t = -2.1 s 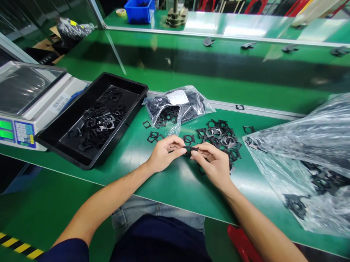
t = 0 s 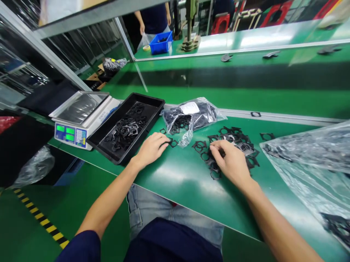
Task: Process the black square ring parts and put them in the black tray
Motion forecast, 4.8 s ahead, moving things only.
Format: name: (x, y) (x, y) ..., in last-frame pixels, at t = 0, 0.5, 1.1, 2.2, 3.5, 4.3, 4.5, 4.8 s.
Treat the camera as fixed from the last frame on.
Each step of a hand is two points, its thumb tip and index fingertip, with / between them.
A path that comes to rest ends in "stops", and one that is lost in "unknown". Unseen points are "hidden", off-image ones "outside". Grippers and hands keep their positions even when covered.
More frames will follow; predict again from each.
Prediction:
thin black square ring: (173, 143) (173, 144) (187, 138) (200, 149) (200, 149) (200, 146) (200, 151) (204, 152)
black square ring part: hidden (215, 153) (206, 151) (203, 152) (202, 151) (203, 149) (202, 153) (205, 154)
left hand: (165, 142)/(168, 142) (168, 143)/(168, 143) (188, 138)/(187, 138) (199, 149)/(204, 147) (197, 147)/(198, 146) (197, 144)/(193, 145) (197, 149)/(194, 150) (198, 153)/(194, 154)
right hand: (211, 145)/(213, 152) (208, 145)/(213, 152) (205, 150)/(208, 146) (202, 151)/(204, 153) (202, 150)/(201, 146) (207, 148)/(208, 147) (207, 153)/(207, 151) (207, 156)/(208, 154)

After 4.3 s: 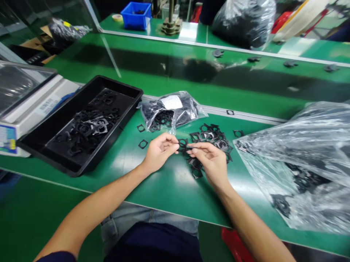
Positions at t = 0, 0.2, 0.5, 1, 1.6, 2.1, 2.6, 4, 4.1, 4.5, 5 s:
left hand: (179, 144)/(174, 144) (180, 149)/(175, 150) (180, 153)/(175, 153) (181, 149)/(178, 150) (179, 145)/(176, 146) (180, 149)/(178, 146) (181, 147)/(176, 148) (180, 148)/(179, 148) (180, 149)/(179, 149) (181, 150)/(179, 150) (183, 150)/(179, 148)
right hand: (189, 148)/(190, 145) (189, 153)/(188, 150) (189, 155)/(190, 153) (187, 149)/(188, 147) (185, 150)/(185, 148) (185, 151)/(186, 148) (186, 151)/(186, 148) (188, 149)/(188, 147) (187, 151)/(187, 149) (186, 152)/(187, 152) (184, 152)/(189, 153)

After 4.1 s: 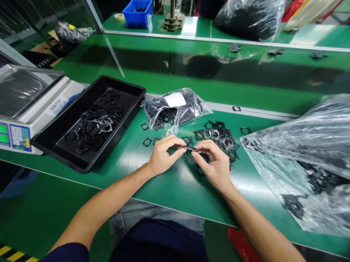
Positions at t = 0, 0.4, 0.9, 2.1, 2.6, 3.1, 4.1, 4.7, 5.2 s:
left hand: (186, 147)/(185, 147) (187, 148)/(185, 148) (189, 148)/(185, 146) (189, 150)/(186, 146) (189, 151)/(188, 147) (187, 150)/(184, 145) (189, 149)/(184, 145) (188, 151)/(185, 149) (188, 156)/(186, 153)
right hand: (193, 149)/(193, 147) (192, 150)/(193, 150) (190, 150)/(196, 151) (190, 147)/(197, 150) (190, 148)/(189, 146) (186, 152)/(186, 152) (190, 149)/(187, 153) stops

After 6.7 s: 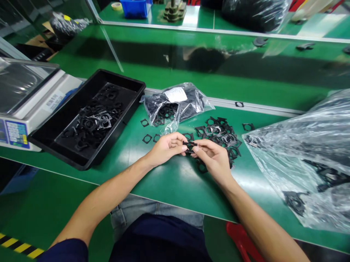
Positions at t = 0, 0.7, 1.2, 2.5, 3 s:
right hand: (191, 146)/(191, 144) (192, 146)/(192, 145) (191, 146)/(190, 142) (191, 146)/(193, 146) (206, 135)/(201, 130)

